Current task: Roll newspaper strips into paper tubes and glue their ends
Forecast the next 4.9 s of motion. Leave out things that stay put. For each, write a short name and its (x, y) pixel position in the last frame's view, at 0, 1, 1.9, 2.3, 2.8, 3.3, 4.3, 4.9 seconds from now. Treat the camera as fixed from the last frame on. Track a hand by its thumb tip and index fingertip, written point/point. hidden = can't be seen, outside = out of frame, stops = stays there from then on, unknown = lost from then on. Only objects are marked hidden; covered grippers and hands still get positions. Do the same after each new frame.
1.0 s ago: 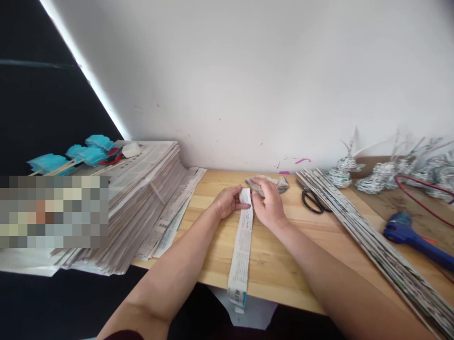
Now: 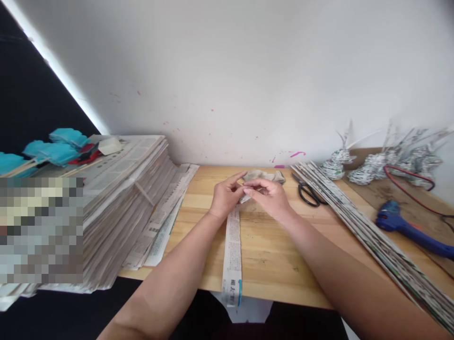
left hand: (246, 187)/(245, 172) (250, 187)/(246, 173) (251, 189)/(248, 175) (246, 183)/(244, 181) (253, 187)/(247, 185) (257, 192)/(248, 189) (259, 196)/(255, 186) (258, 198)/(259, 185)
right hand: (245, 190)/(244, 185) (250, 186)/(250, 187) (253, 183)/(257, 190) (257, 253)/(250, 256) (259, 188)/(258, 185) (253, 196)/(252, 190) (256, 194)/(257, 196) (256, 196)/(259, 198)

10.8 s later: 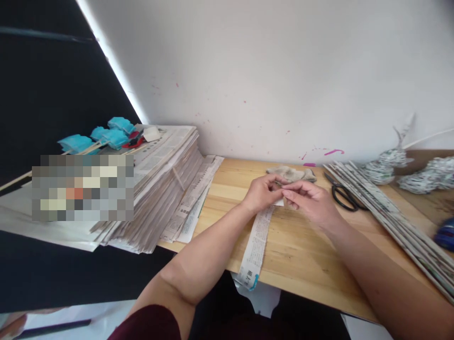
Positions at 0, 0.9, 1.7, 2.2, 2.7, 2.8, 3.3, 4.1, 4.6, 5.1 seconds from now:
right hand: (284, 193)/(283, 191) (293, 193)/(284, 186) (295, 191)/(286, 186) (293, 192)/(286, 186) (294, 190)/(285, 187) (294, 191)/(285, 186) (295, 191)/(287, 189) (293, 187)/(291, 190) stops

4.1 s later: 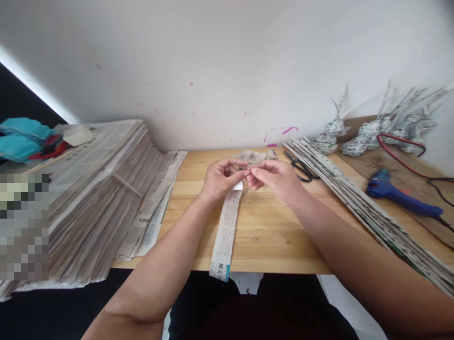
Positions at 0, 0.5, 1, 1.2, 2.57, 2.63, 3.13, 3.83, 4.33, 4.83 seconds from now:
left hand: (251, 173)/(246, 166) (250, 173)/(246, 167) (250, 173)/(247, 167) (251, 173)/(247, 168) (235, 158)/(242, 165) (234, 156)/(242, 165) (249, 168)/(246, 175) (252, 173)/(248, 177) stops
right hand: (249, 170)/(249, 173) (249, 171)/(250, 174) (250, 171)/(250, 174) (250, 172)/(251, 173) (253, 171)/(251, 177) (250, 195)/(252, 203) (249, 168)/(251, 165) (253, 162)/(251, 173) (253, 163)/(251, 174) (247, 169)/(250, 175)

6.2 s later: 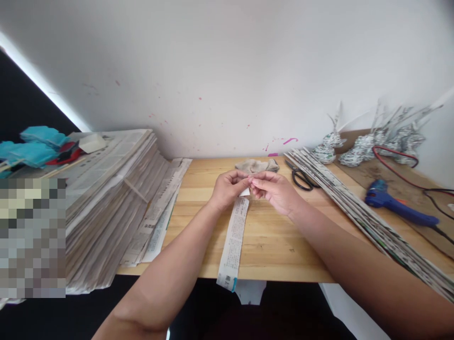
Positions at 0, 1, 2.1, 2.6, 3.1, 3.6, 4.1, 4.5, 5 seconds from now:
long newspaper strip: (234, 238) (234, 238) (237, 235) (237, 236) (239, 237) (244, 239) (243, 238) (239, 239) (234, 238)
left hand: (255, 180)/(251, 179) (255, 181)/(251, 179) (242, 166)/(246, 169) (255, 183)/(250, 176) (255, 180)/(252, 176) (254, 182)/(254, 179) (258, 186)/(255, 176) (253, 179)/(250, 178) (242, 173)/(241, 177)
right hand: (253, 181)/(251, 180) (253, 181)/(253, 180) (259, 170)/(262, 182) (252, 179)/(255, 184) (260, 169)/(264, 184) (253, 180)/(249, 180) (253, 177)/(256, 180) (252, 180)/(252, 180) (251, 181)/(244, 176)

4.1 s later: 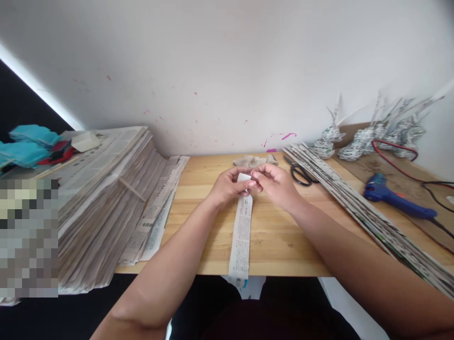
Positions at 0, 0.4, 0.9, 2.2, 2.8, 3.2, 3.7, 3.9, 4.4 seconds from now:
long newspaper strip: (241, 234) (238, 235) (232, 234) (242, 240) (245, 228) (245, 208) (247, 223) (241, 218) (245, 227)
left hand: (256, 182)/(253, 172) (251, 175)/(248, 174) (240, 169)/(239, 174) (251, 175)/(251, 180) (235, 167)/(243, 163) (241, 174)/(244, 170) (237, 168)/(240, 165) (238, 170)/(242, 169) (226, 163)/(238, 163)
right hand: (251, 173)/(254, 176) (251, 176)/(250, 177) (249, 177)/(242, 173) (250, 179)/(249, 178) (254, 172)/(255, 178) unknown

